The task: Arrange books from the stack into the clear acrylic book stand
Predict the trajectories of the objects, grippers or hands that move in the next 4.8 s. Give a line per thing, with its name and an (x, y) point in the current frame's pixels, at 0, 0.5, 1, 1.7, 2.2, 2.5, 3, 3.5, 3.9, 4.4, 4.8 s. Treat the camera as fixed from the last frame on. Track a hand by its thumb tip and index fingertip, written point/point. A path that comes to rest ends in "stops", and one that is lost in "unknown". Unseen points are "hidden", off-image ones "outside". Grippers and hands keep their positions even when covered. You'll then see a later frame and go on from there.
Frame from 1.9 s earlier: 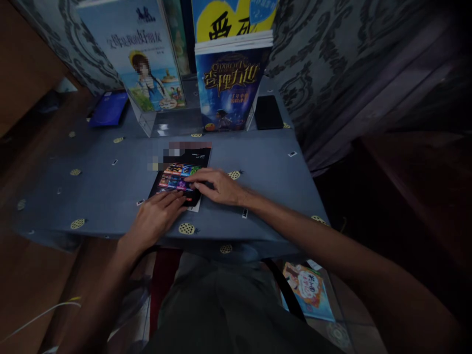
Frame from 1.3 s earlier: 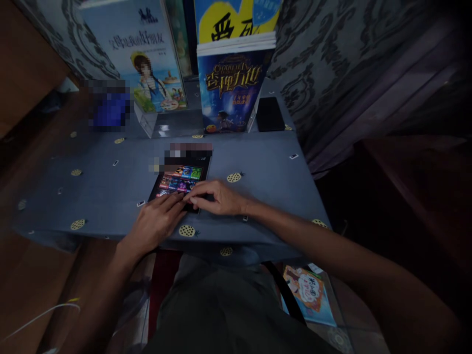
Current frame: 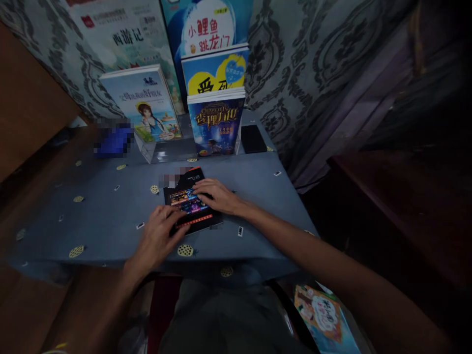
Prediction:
red and black book: (190, 201) (189, 198) (191, 199) (180, 201) (176, 200) (177, 201) (173, 201) (176, 193) (177, 164) (169, 201) (175, 206)
left hand: (188, 224)/(188, 215) (208, 225)/(209, 215) (209, 223)/(210, 215) (194, 224)/(194, 220) (171, 210)/(170, 201) (168, 205)/(167, 196) (171, 184)/(163, 178) (171, 172)/(165, 169) (155, 148)/(151, 142) (149, 207)/(145, 204) (137, 224)/(158, 208)
right hand: (198, 196)/(191, 195) (213, 194)/(205, 195) (214, 198)/(207, 202) (203, 223)/(197, 226) (195, 190)/(188, 188) (199, 183)/(192, 178) (197, 188)/(191, 180) (198, 179)/(205, 153) (199, 181)/(194, 176) (196, 194)/(187, 194) (204, 199)/(191, 202)

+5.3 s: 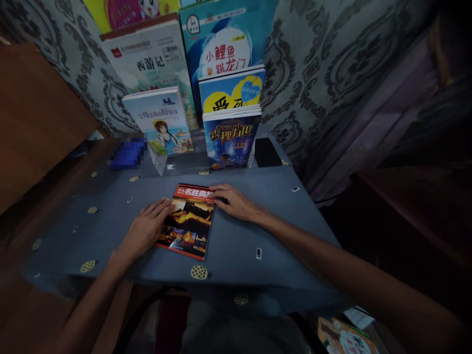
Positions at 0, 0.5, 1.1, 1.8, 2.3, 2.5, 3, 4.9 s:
left hand: (161, 219)/(176, 207) (189, 194)/(189, 191) (213, 208)/(206, 205) (214, 207)/(207, 207) (183, 259)/(185, 233) (195, 259)/(197, 239) (198, 255)/(201, 241) (170, 200)/(171, 198)
right hand: (215, 200)/(206, 199) (221, 187)/(211, 181) (222, 188)/(213, 183) (218, 198)/(209, 195) (213, 203)/(204, 198) (211, 206)/(201, 197) (200, 233)/(188, 234) (194, 222)/(196, 198)

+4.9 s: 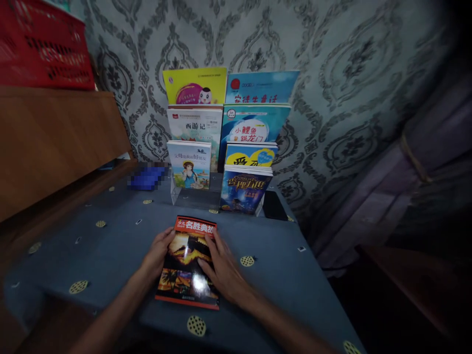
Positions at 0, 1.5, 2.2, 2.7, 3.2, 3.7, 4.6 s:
red and black book: (190, 260) (186, 230) (180, 231) (167, 215) (167, 217) (168, 212) (181, 167)
left hand: (180, 230)/(180, 228) (158, 216)/(168, 220) (157, 229)/(159, 234) (151, 211)/(154, 216) (152, 214)/(155, 220) (154, 209)/(156, 218) (163, 167)/(167, 172)
right hand: (199, 259)/(203, 234) (211, 246)/(202, 236) (208, 247)/(198, 234) (193, 234)/(183, 224) (194, 236)/(184, 227) (195, 229)/(185, 219) (205, 179)/(200, 171)

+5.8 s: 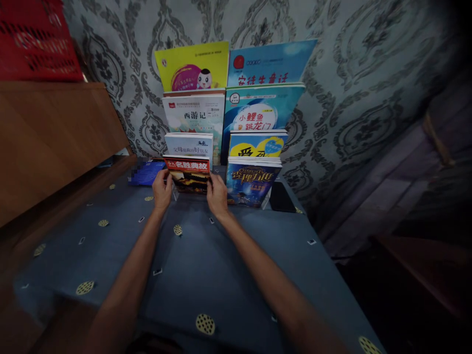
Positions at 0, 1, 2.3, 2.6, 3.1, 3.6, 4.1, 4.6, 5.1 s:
thin blue booklet: (146, 174) (146, 174) (146, 174) (146, 174) (146, 174) (145, 168) (126, 199) (166, 266) (205, 282)
left hand: (170, 174)/(172, 173) (173, 178)/(173, 176) (172, 178)/(172, 177) (171, 177)/(171, 177) (155, 189)/(150, 181) (149, 187)/(152, 180) (149, 202)/(154, 199) (186, 231)/(188, 226) (173, 241)/(173, 236)
right hand: (210, 182)/(203, 173) (211, 185)/(207, 180) (204, 191)/(197, 182) (202, 193)/(194, 185) (191, 206)/(180, 199) (190, 210)/(179, 207) (188, 211)/(178, 211) (206, 210)/(199, 211) (205, 241)/(197, 239)

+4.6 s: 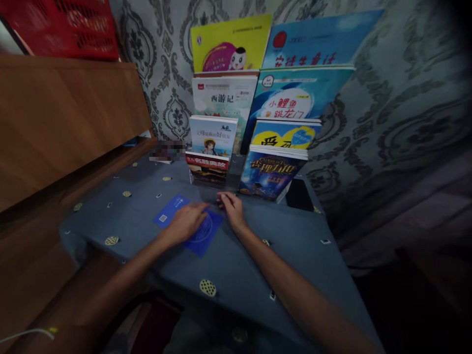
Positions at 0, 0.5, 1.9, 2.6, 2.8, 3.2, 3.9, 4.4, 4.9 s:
thin blue booklet: (189, 223) (214, 238) (218, 240) (216, 240) (216, 241) (221, 243) (220, 243) (225, 247) (278, 224)
left hand: (200, 211)/(202, 207) (187, 218)/(187, 214) (189, 213)/(195, 201) (189, 217)/(195, 205) (191, 220)/(196, 208) (193, 222)/(197, 213) (199, 226)/(200, 214) (205, 230)/(199, 216) (213, 211)/(214, 213)
right hand: (221, 195)/(214, 195) (218, 221)/(210, 219) (204, 243)/(200, 226) (203, 249)/(203, 227) (226, 248)/(225, 227) (232, 304)/(222, 265) (205, 294)/(202, 257) (229, 284)/(223, 258) (312, 257)/(302, 237)

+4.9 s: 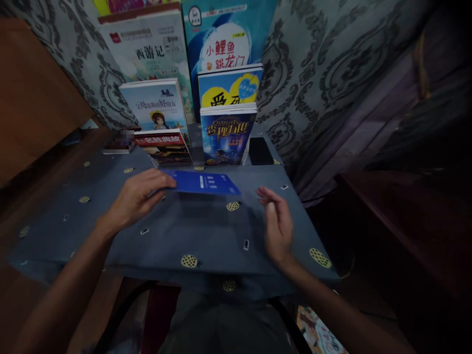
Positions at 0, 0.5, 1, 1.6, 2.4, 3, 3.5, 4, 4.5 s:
thin blue booklet: (201, 183) (195, 206) (194, 207) (192, 208) (192, 217) (195, 206) (190, 193) (176, 180) (169, 180)
left hand: (170, 190)/(175, 192) (178, 235)/(185, 226) (176, 235)/(184, 228) (179, 225)/(183, 214) (185, 207)/(175, 199) (178, 193)/(176, 194) (167, 184)/(167, 186) (160, 181)/(163, 178) (161, 181)/(164, 177)
right hand: (268, 204)/(260, 189) (176, 235)/(170, 216) (174, 208)/(174, 198) (220, 224)/(215, 209) (222, 221)/(216, 205) (218, 207)/(220, 209) (193, 213)/(199, 225) (197, 191)/(196, 198) (196, 190)/(188, 191)

